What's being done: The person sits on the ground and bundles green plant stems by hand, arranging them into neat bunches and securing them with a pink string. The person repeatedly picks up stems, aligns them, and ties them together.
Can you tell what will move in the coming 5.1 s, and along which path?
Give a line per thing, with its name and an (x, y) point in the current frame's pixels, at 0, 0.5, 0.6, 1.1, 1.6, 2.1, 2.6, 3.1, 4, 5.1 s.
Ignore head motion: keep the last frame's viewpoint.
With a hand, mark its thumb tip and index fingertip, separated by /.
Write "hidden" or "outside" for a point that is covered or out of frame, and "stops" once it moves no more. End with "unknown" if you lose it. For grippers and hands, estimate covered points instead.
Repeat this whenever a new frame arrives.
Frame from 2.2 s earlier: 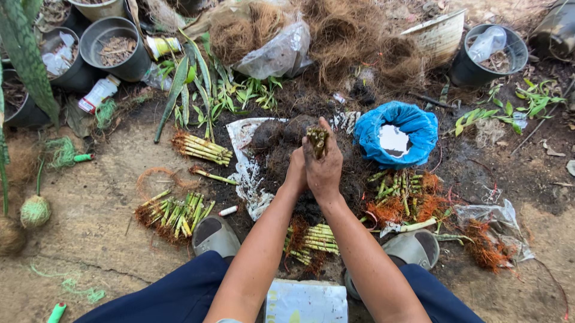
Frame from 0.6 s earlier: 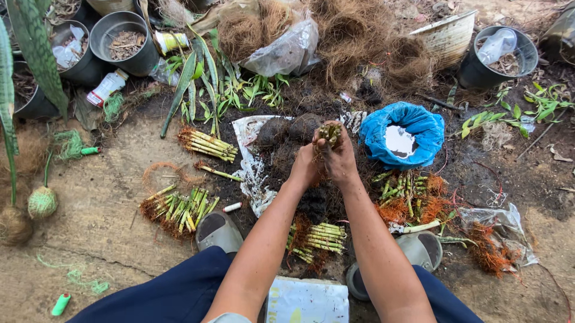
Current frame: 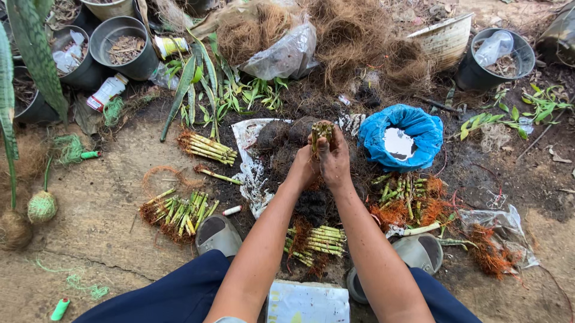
left hand: (325, 153)/(325, 157) (324, 149)/(323, 155) (323, 150)/(321, 155) (325, 153)/(323, 156) (324, 155)/(323, 155) (330, 167)/(327, 161) (316, 184)/(308, 145) (314, 174)/(312, 152) (318, 165)/(320, 148) (315, 163)/(319, 144)
right hand: (321, 139)/(318, 126) (315, 144)/(330, 113) (314, 144)/(336, 115) (314, 141)/(319, 123) (313, 142)/(321, 125) (303, 144)/(309, 138) (317, 130)/(325, 131) (335, 114)/(341, 119) (303, 132)/(313, 128) (325, 137)/(315, 125)

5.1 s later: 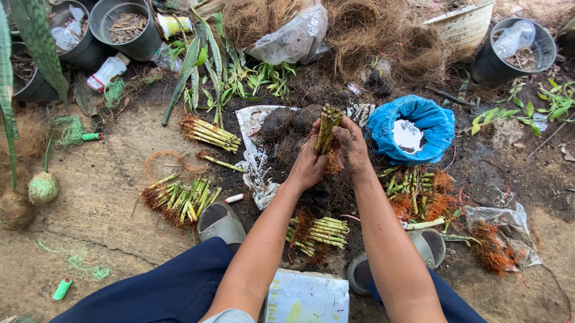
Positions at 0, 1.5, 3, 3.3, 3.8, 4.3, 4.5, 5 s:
left hand: (322, 154)/(326, 134) (322, 157)/(321, 142) (333, 154)/(327, 150) stops
right hand: (334, 127)/(324, 115) (325, 131)/(325, 120) (382, 209)/(383, 199) (385, 205)/(380, 195) (412, 169)/(414, 165) (391, 195)/(394, 189) (398, 198)/(395, 190) (394, 181)/(403, 180)

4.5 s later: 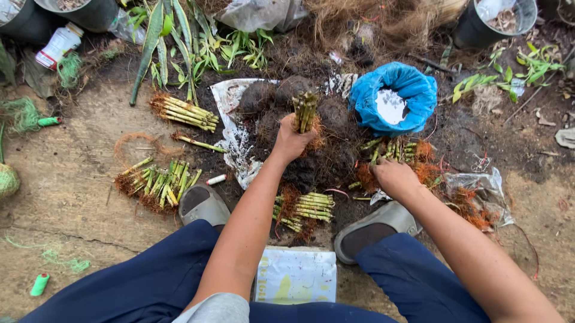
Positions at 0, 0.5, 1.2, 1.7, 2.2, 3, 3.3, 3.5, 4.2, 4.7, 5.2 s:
bundle of green stems with orange roots: (305, 115) (307, 112) (309, 116) (313, 116) (318, 119) (310, 116) (301, 113) (300, 113) (299, 115) (299, 116) (304, 120)
pink string: hidden hidden hidden hidden hidden hidden (303, 133) (309, 130) (313, 123) (302, 131) (303, 135)
left hand: (315, 129)/(307, 127) (316, 128)/(309, 128) (315, 128)/(311, 124) (317, 128)/(312, 126) (312, 134)/(311, 122) (306, 130)/(300, 113) (307, 134)/(296, 112) (307, 131)/(295, 112) (309, 132)/(295, 114) (309, 134)/(305, 119) (305, 136)/(302, 119)
right hand: (378, 172)/(375, 164) (375, 155)/(383, 154) (305, 131)/(315, 118) (297, 132)/(308, 116) (301, 129)/(311, 118) (293, 129)/(300, 119) (302, 138)/(307, 117) (320, 126)/(316, 119) (323, 121)/(323, 123) (309, 116)/(309, 113) (310, 119)/(312, 116)

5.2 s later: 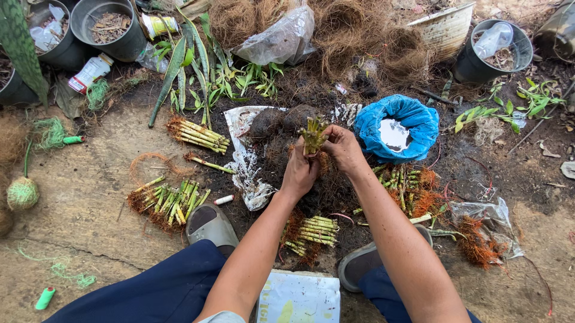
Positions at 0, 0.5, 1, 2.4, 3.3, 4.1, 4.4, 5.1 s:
pink string: (311, 156) (312, 156) (358, 122) (332, 141) (342, 136) (322, 145) (322, 145) (344, 144)
left hand: (313, 157)/(311, 141) (314, 155)/(315, 147) (318, 149)/(314, 151) (324, 152)/(323, 146) (326, 154)/(322, 151) (322, 149)/(321, 146) (320, 147)/(318, 150) (322, 147)/(319, 150)
right hand: (318, 141)/(321, 138) (321, 143)/(323, 139) (371, 114)/(373, 114) (346, 131)/(347, 134) (362, 115)/(362, 115) (324, 149)/(324, 152) (324, 145)/(323, 151) (404, 114)/(400, 115)

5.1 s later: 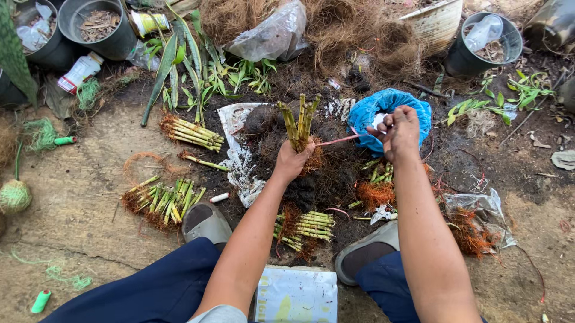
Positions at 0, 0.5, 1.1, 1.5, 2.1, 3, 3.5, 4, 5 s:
bundle of green stems with orange roots: (300, 133) (304, 131) (314, 134) (320, 138) (318, 139) (311, 143) (315, 140) stops
pink string: (338, 140) (311, 153) (290, 152) (297, 153) (292, 144) (297, 133) (298, 140) (301, 150) (298, 140)
left hand: (316, 144)/(312, 147) (316, 147)/(311, 148) (316, 150)/(315, 146) (316, 155)/(313, 139) (300, 146)/(309, 136) (298, 133)/(302, 131) (297, 149)/(294, 141) (306, 159)/(297, 152) (303, 134)/(306, 136)
right hand: (396, 109)/(392, 110) (312, 144)/(320, 139) (296, 142)/(305, 137) (299, 145)/(301, 147) (299, 143)/(301, 146) (298, 148)/(299, 144) (300, 145)/(302, 143) stops

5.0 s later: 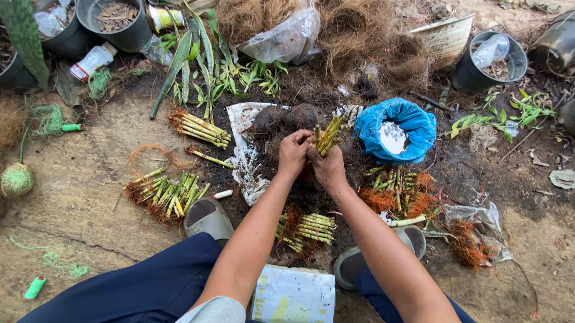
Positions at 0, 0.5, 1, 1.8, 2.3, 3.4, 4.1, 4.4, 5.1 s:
bundle of green stems with orange roots: (324, 141) (328, 136) (309, 140) (300, 148) (300, 142) (298, 144) (296, 143) (299, 145) (301, 146)
pink string: (306, 143) (305, 138) (310, 141) (317, 145) (318, 137) (312, 148) (315, 152) (317, 156) (321, 153)
left hand: (311, 137)/(314, 140) (316, 162)/(320, 141) (317, 150)/(320, 140) (315, 158)/(314, 156) (317, 154)/(312, 152) (316, 153)/(314, 150) (314, 152)/(312, 151) (316, 152)/(313, 150) (317, 154)/(315, 155)
right hand: (308, 147)/(310, 144) (312, 145)/(313, 136) (328, 139)/(317, 134) (320, 146)/(320, 149) (327, 138)/(323, 139) (316, 149)/(312, 148) (320, 145)/(320, 149) (320, 144)/(319, 145) (325, 149)/(323, 153)

